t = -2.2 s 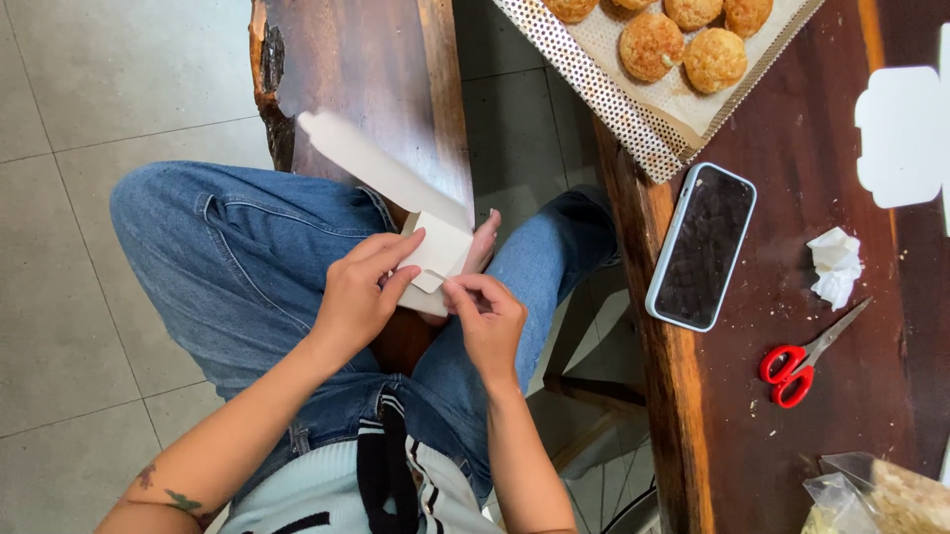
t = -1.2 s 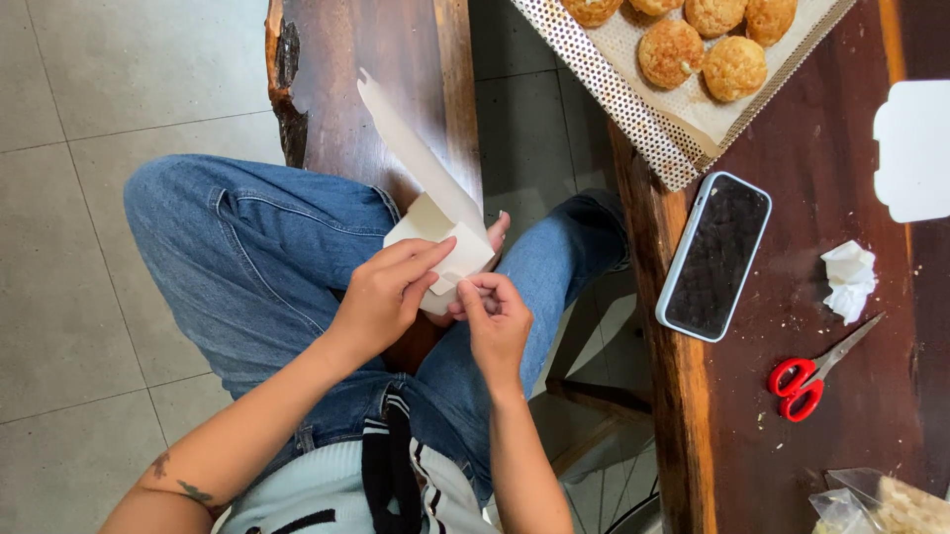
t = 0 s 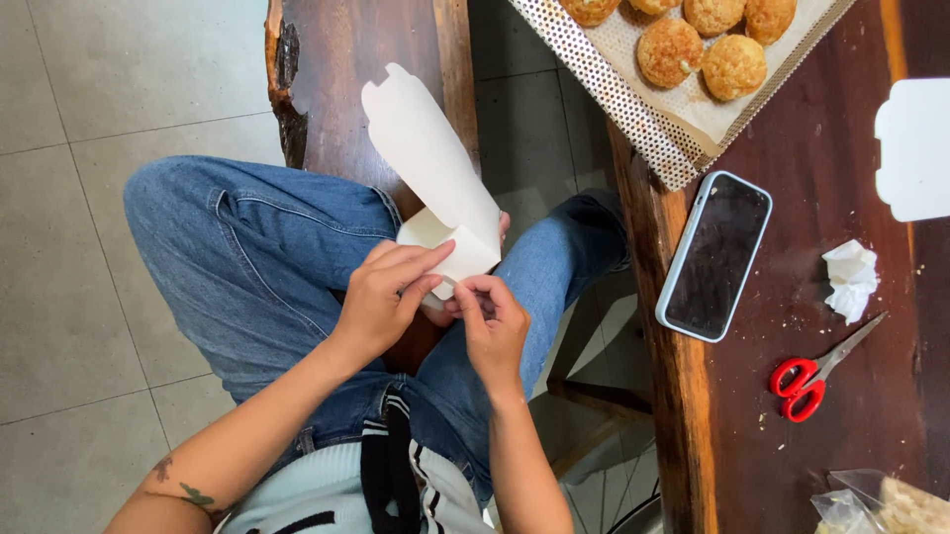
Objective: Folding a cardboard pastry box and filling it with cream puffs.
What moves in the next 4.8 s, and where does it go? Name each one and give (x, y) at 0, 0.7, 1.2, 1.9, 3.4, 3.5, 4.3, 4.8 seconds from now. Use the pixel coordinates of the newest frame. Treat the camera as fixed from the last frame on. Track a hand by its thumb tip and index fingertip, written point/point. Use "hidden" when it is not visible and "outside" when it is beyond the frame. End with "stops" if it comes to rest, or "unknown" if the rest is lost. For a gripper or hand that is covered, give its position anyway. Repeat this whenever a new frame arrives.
white cardboard pastry box: (447, 237) (438, 252) (409, 234) (447, 222) (458, 341) (450, 349) (439, 355) (435, 358)
left hand: (435, 277)/(447, 241) (432, 263)/(429, 215) (446, 258)/(440, 206) (446, 300)/(382, 197) (457, 263)/(473, 231) (457, 265)/(476, 238) (466, 276)/(483, 246) (460, 276)/(477, 263)
right hand: (460, 288)/(461, 288) (474, 273)/(489, 232) (419, 307)/(459, 233) (503, 281)/(483, 251) (529, 284)/(535, 256) (528, 285)/(535, 255) (507, 289)/(515, 268) (505, 288)/(508, 279)

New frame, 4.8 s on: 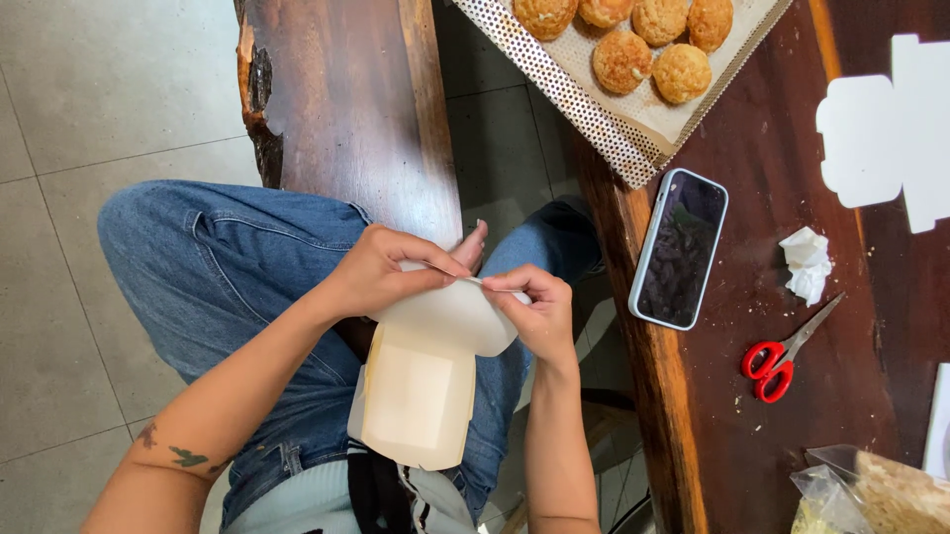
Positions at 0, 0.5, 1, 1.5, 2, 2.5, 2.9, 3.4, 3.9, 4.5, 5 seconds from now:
white cardboard pastry box: (425, 363) (442, 341) (440, 293) (426, 331) (422, 317) (434, 296) (448, 297) (442, 326) (427, 328) (442, 291) (390, 347)
left hand: (445, 281)/(461, 268) (442, 289)/(449, 276) (445, 312)/(455, 294) (442, 300)/(444, 291) (428, 286)/(438, 231) (440, 296)/(445, 280) (443, 363)/(477, 268) (431, 389)/(487, 282) (449, 369)/(489, 291) (458, 361)/(472, 269) (454, 327)/(450, 305)
right hand: (489, 292)/(491, 284) (500, 303)/(486, 297) (477, 318)/(478, 293) (480, 303)/(481, 288) (502, 288)/(494, 280) (464, 300)/(476, 266) (479, 315)/(485, 306) (475, 336)/(475, 334) (480, 372)/(482, 298) (474, 334)/(485, 312) (486, 323)/(496, 312)

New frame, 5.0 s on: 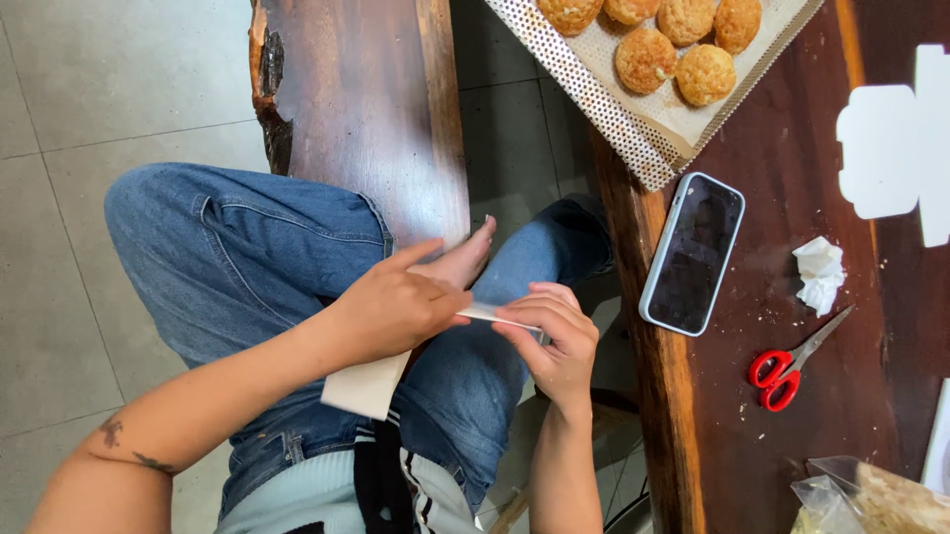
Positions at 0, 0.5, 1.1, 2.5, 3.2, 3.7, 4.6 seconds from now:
white cardboard pastry box: (398, 344) (415, 334) (439, 299) (452, 284) (484, 258) (470, 271) (523, 313)
left hand: (462, 327)/(459, 304) (444, 316)/(459, 290) (397, 228)/(424, 239) (402, 250)/(405, 173) (434, 299)/(443, 270) (424, 297)/(433, 287) (409, 306)/(360, 190)
right hand: (496, 324)/(506, 313) (493, 314)/(505, 297) (548, 290)/(518, 265) (476, 304)/(501, 269) (462, 310)/(493, 272) (466, 301)/(479, 281) (593, 303)/(591, 294)

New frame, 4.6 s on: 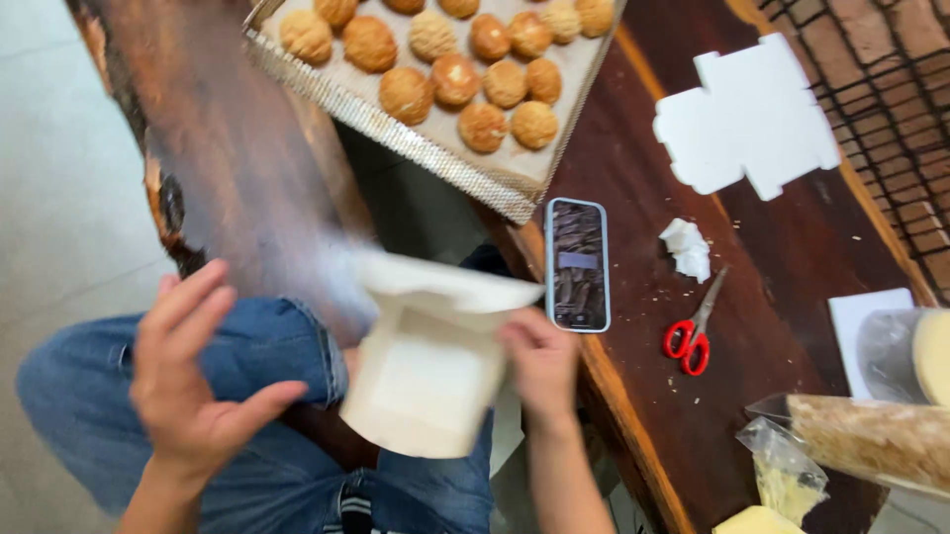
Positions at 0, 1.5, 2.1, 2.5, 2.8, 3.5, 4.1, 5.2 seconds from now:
white cardboard pastry box: (427, 356) (655, 98) stops
golden cream puff: (533, 125) (533, 125) (533, 120) (649, 99) (621, 140) (613, 132) (605, 125) (605, 125)
browned cream puff: (543, 80) (543, 80) (543, 80) (543, 80) (543, 80) (543, 80) (606, 69) (622, 148)
left hand: (310, 380)/(235, 295) (293, 347)/(272, 331) stops
right hand: (505, 329)/(502, 321) (528, 136)/(549, 95) (527, 139)/(549, 87) (633, 110)/(660, 79) (611, 149)/(645, 121) (559, 97)/(574, 59) (594, 118)/(607, 53) (601, 162)/(642, 153)

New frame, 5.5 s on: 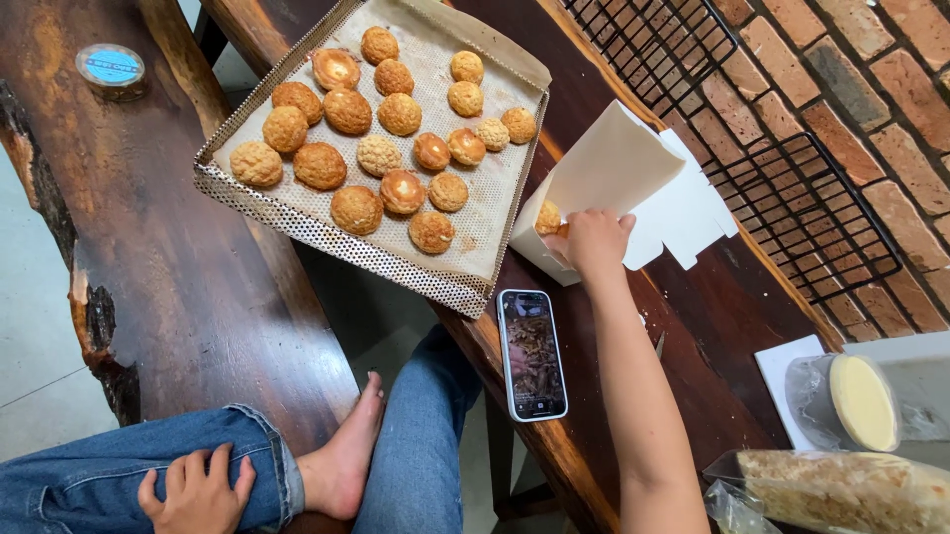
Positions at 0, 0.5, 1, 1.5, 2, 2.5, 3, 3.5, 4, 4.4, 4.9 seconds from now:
golden cream puff: (447, 191) (447, 191) (477, 173) (560, 233) (552, 225) (546, 237) stops
pale crackly cream puff: (378, 156) (378, 156) (378, 156) (378, 156) (378, 156) (380, 157) (413, 135) (581, 216) (575, 222) (578, 253) (569, 257)
right hand: (547, 240)/(574, 231) (463, 201)/(485, 176) (466, 192)/(488, 162) (556, 260)/(553, 219) (553, 248)/(546, 212) (377, 172)/(393, 138) (409, 162)/(432, 128) (571, 225)/(590, 217) (570, 232)/(578, 220) (590, 273)/(570, 238) (575, 243)/(574, 210)

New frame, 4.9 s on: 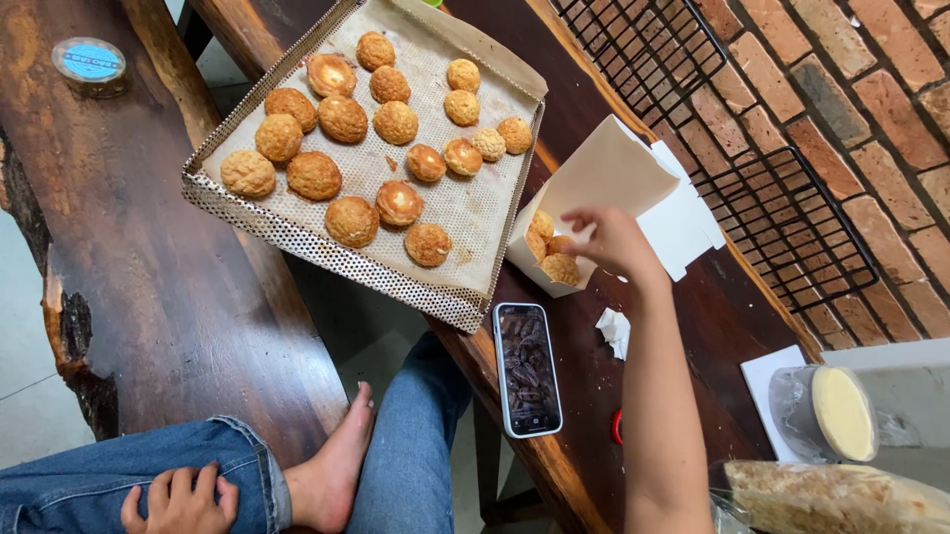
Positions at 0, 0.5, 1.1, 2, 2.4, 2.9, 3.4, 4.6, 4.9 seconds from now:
small browned cream puff: (425, 163) (418, 164) (435, 148) (563, 227) (560, 227) (569, 235) stops
left hand: (219, 477)/(209, 467) (213, 489)/(204, 473) (211, 488)/(204, 471) (211, 482)/(203, 467) (210, 481)/(203, 466) (212, 468)/(202, 466) outside (543, 273)/(571, 251) (563, 228)/(585, 227)
right hand: (563, 255)/(562, 221) (418, 188)/(421, 142) (423, 169)/(428, 129) (557, 251)/(568, 207) (554, 247)/(566, 206) (610, 245)/(614, 214) (616, 349)/(629, 329) (632, 345)/(643, 333) (631, 348)/(642, 335)

